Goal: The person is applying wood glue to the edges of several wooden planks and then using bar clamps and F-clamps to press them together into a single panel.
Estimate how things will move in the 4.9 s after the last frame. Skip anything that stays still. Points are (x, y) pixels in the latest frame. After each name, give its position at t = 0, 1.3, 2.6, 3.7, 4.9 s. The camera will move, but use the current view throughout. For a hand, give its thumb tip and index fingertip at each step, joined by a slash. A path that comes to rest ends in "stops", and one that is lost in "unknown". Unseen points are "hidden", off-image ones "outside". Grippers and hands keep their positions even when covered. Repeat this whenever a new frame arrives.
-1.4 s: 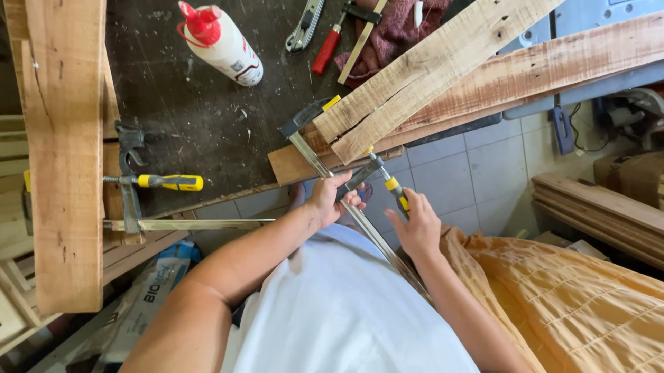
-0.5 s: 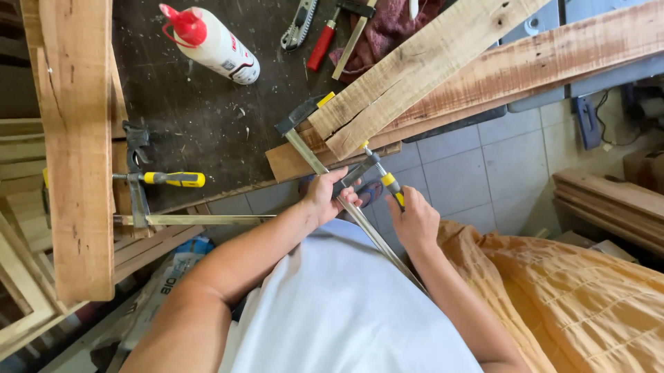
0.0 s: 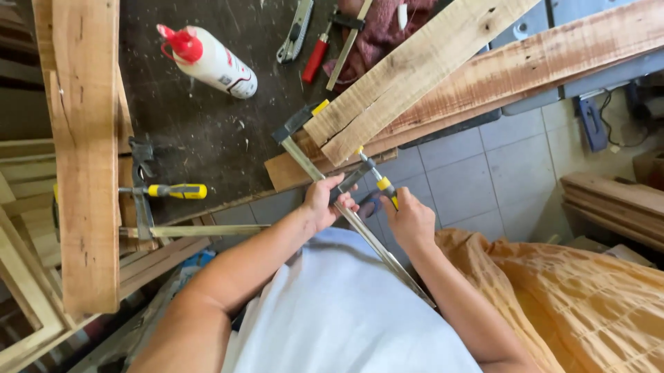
left hand: (343, 173)/(357, 187) (345, 173)/(358, 187) (406, 218)/(415, 213) (409, 211)/(408, 215) (403, 232)/(410, 218)
right hand: (384, 200)/(398, 201) (390, 190)/(391, 210) (381, 250)/(368, 250) (377, 250)/(374, 263) (376, 251)/(374, 267)

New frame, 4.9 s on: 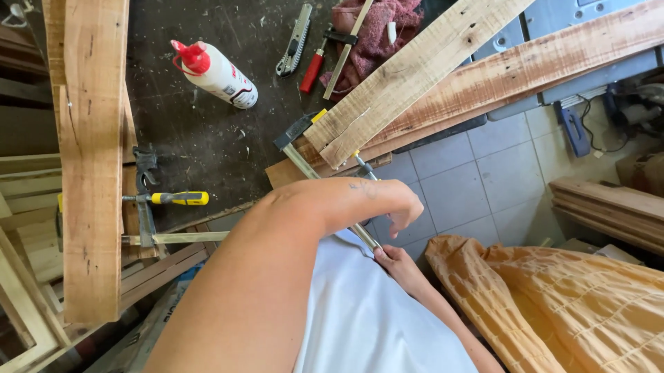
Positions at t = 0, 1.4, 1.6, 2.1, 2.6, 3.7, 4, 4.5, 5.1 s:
left hand: (401, 231)/(406, 218) (400, 217)/(400, 218) (397, 219)/(402, 219) (394, 230)/(409, 217) (400, 223)/(400, 220) (403, 220)/(400, 217) (396, 226)/(403, 220) (354, 120)/(378, 108) (322, 142)/(342, 137)

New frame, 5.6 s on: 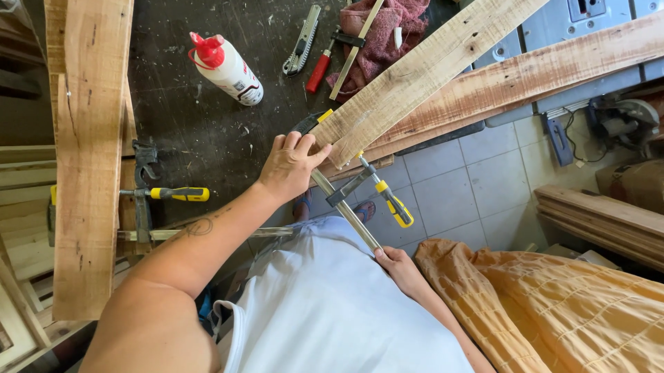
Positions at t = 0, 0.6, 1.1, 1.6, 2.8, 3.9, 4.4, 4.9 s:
long F-clamp with yellow and black handle: (339, 196) (340, 196) (339, 193) (338, 192) (336, 196) (341, 72) outside outside
pale wooden plank with split end: (431, 70) (431, 70) (431, 70) (431, 70) (431, 70) outside outside outside
left hand: (311, 167)/(329, 149) (392, 217)/(421, 204) (399, 214)/(398, 218) (394, 222)/(400, 218) (321, 129)/(303, 117) (235, 167)/(243, 169) (208, 199)/(216, 194) (191, 202)/(200, 200)
right hand: (377, 252)/(371, 262) (377, 252)/(374, 265) (375, 250)/(374, 266) (376, 250)/(374, 265) (373, 252)/(393, 270) (383, 200)/(386, 232) outside (240, 6)/(245, 27)

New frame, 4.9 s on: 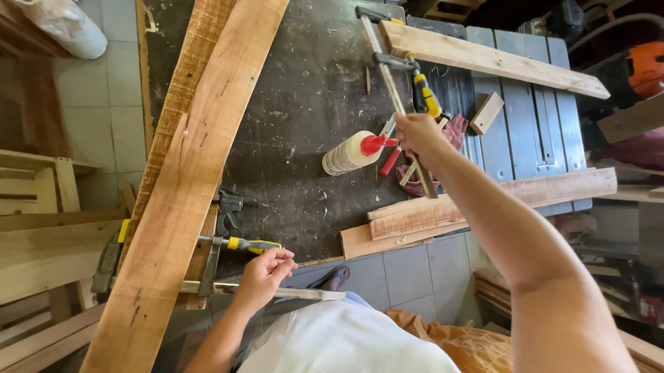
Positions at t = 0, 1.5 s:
long F-clamp with yellow and black handle: (398, 87) (367, 115)
left hand: (292, 263)/(294, 261) (299, 253)/(288, 232)
right hand: (393, 119)/(394, 134) (440, 192)/(440, 192)

